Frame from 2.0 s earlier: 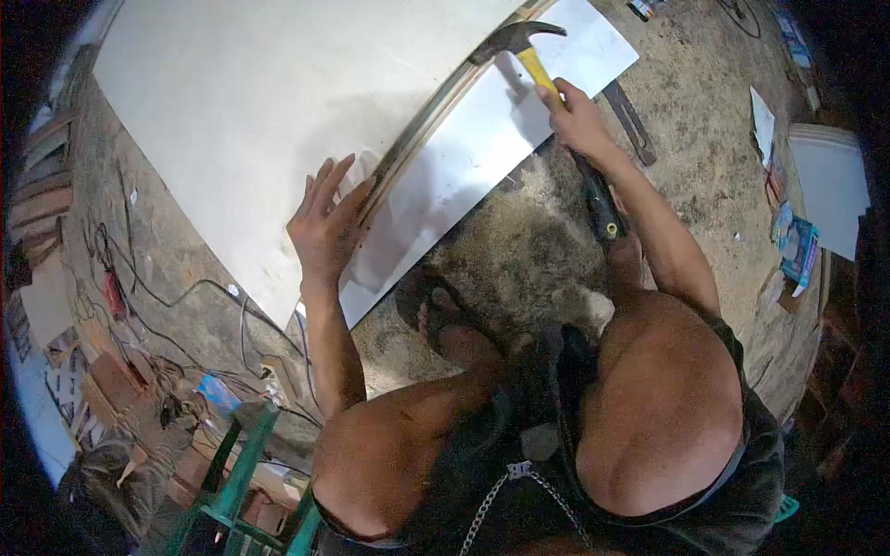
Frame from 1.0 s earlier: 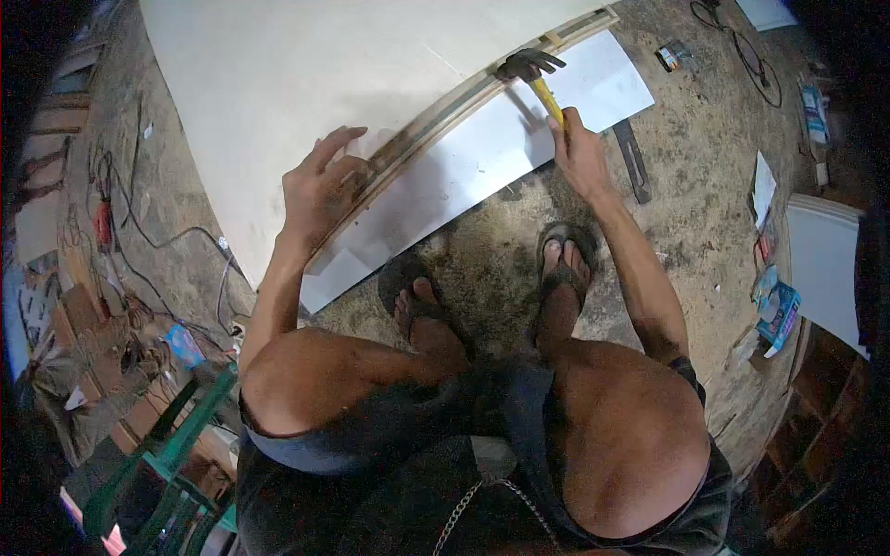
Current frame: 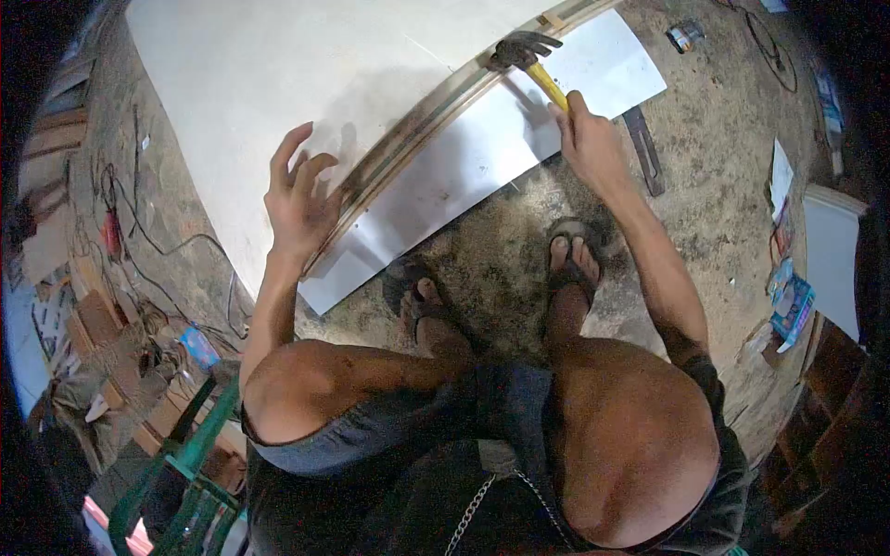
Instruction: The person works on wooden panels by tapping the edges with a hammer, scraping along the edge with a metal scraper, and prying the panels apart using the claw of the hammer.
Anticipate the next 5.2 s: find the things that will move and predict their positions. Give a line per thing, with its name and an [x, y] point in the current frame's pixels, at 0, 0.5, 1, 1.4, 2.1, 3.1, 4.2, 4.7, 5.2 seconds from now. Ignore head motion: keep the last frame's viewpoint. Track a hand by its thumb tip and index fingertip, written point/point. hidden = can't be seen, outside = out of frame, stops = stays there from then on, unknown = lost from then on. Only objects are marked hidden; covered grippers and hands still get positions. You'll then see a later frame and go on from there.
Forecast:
claw hammer with yellow and black handle: [556, 95] [554, 91] [548, 87] [547, 93] [549, 88] [536, 95] [632, 146] [611, 152] [602, 148]
large pale plywood panel: [313, 81] [317, 79] [322, 70] [314, 79] [318, 81] [312, 81] [400, 15] [371, 50] [345, 31]
left hand: [340, 174]/[332, 154] [336, 176]/[319, 149] [321, 176]/[315, 146] [327, 177]/[311, 146] [320, 180]/[303, 143] [326, 181]/[307, 141] [427, 143]/[441, 110] [367, 226]/[307, 226] [333, 238]/[348, 223]
right hand: [557, 105]/[571, 110] [555, 103]/[570, 106] [547, 98]/[561, 103] [546, 102]/[555, 108] [546, 99]/[555, 104] [534, 104]/[546, 108] [626, 147]/[618, 155] [605, 156]/[600, 169] [599, 155]/[594, 162]

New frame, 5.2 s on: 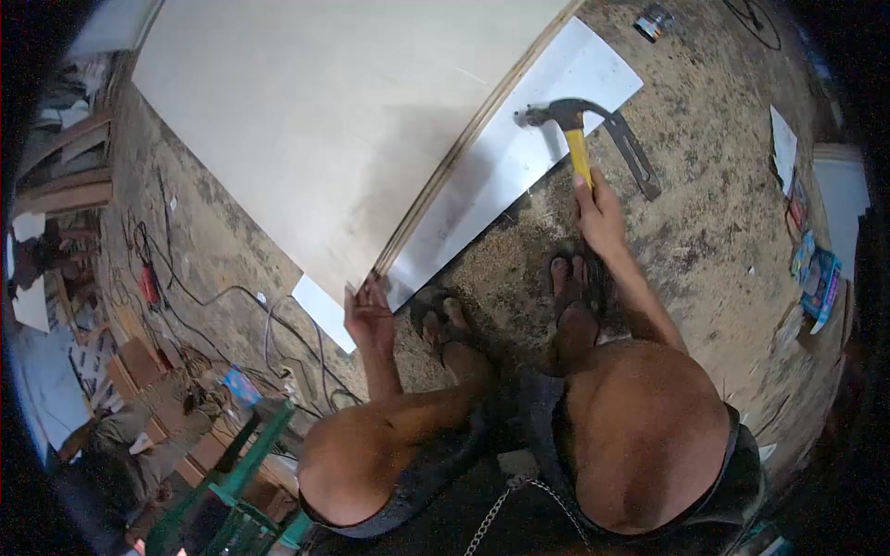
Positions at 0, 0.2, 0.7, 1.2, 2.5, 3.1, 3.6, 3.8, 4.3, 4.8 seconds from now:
claw hammer with yellow and black handle: [581, 164] [579, 149] [567, 138] [536, 123] [533, 110] [539, 105] [542, 115] [540, 112] [531, 164] [515, 168]
large pale plywood panel: [327, 97] [319, 101] [317, 99] [311, 109] [300, 118] [302, 121] [302, 121] [304, 129] [320, 134] [320, 149]
left hand: [346, 285]/[359, 270] [364, 271]/[376, 245] [374, 183]/[411, 161] [369, 185]/[405, 161] [365, 190]/[403, 169] [361, 188]/[401, 168] [362, 184]/[400, 164] [362, 191]/[402, 171] [370, 220]/[405, 202] [330, 248]/[351, 224]
right hand: [578, 173]/[578, 179] [576, 158]/[576, 160] [566, 148]/[572, 152] [534, 127]/[546, 132] [527, 119]/[534, 128] [535, 118]/[544, 123] [539, 117]/[550, 126] [536, 122]/[544, 133] [525, 171]/[528, 183] [512, 180]/[525, 182]

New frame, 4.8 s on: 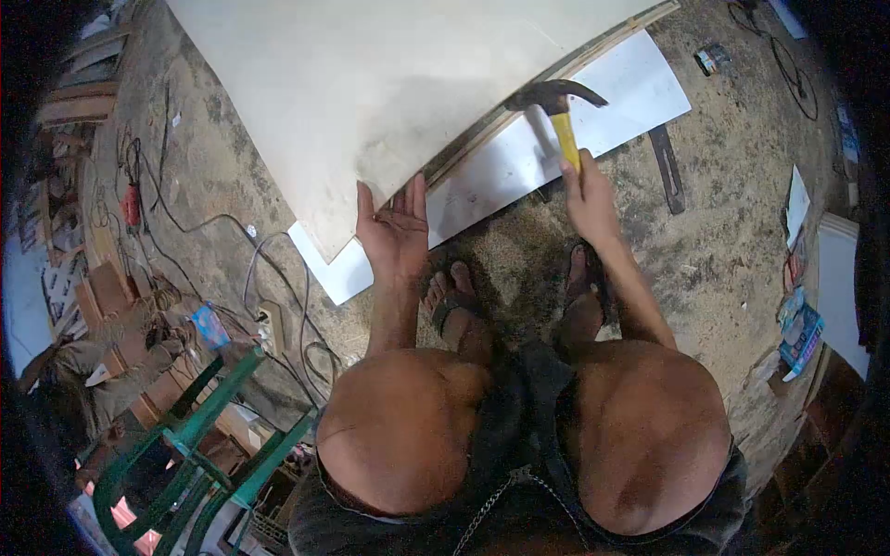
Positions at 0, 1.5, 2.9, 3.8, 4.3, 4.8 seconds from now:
large pale plywood panel: [375, 72] [359, 81] [422, 113] [410, 137] [415, 130] [413, 129]
left hand: [359, 180]/[386, 161] [355, 182]/[386, 162] [345, 188]/[371, 167] [342, 186]/[373, 166] [343, 190]/[371, 167] [339, 190]/[366, 167]
right hand: [566, 157]/[574, 163] [549, 147]/[560, 157] [569, 162]/[577, 159] [562, 151]/[573, 150] stops

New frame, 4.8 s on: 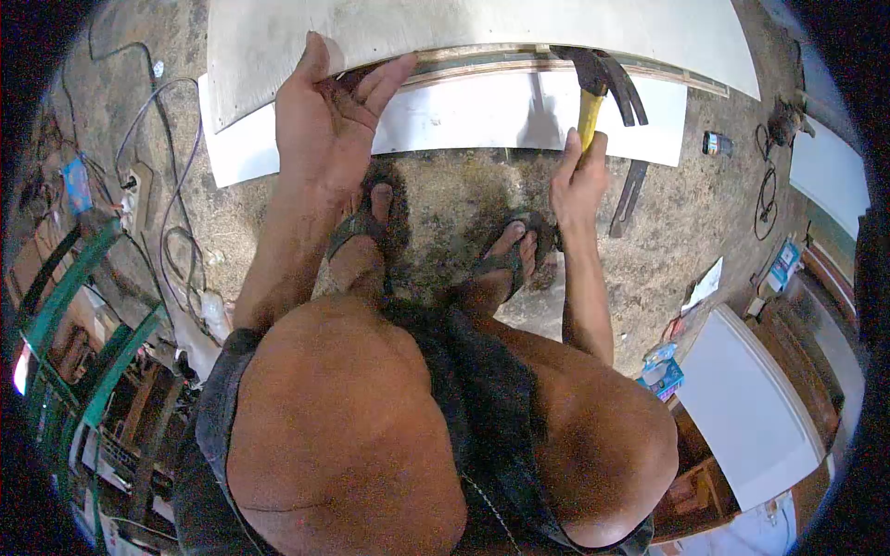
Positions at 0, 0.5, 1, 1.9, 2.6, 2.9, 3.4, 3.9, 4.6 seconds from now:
claw hammer with yellow and black handle: [587, 126] [575, 115] [576, 113] [583, 143] [578, 120] [569, 121] [582, 128] [582, 123] [574, 152]
large pale plywood panel: [459, 17] [464, 5] [466, 25] outside [500, 2] [468, 33] outside [501, 1] [506, 10]
left hand: [316, 36]/[363, 26] [310, 38]/[361, 26] [323, 50]/[371, 44] [370, 37]/[422, 36] [371, 29]/[427, 27] [379, 28]/[435, 26] [375, 30]/[433, 31] [374, 33]/[427, 34] [366, 67]/[404, 78]
right hand: [574, 130]/[579, 138] [560, 125]/[571, 132] [567, 132]/[574, 136] [573, 149]/[575, 154] [569, 126]/[572, 136] [559, 130]/[566, 133] [575, 135]/[578, 138] [571, 131]/[573, 133] [564, 159]/[568, 152]

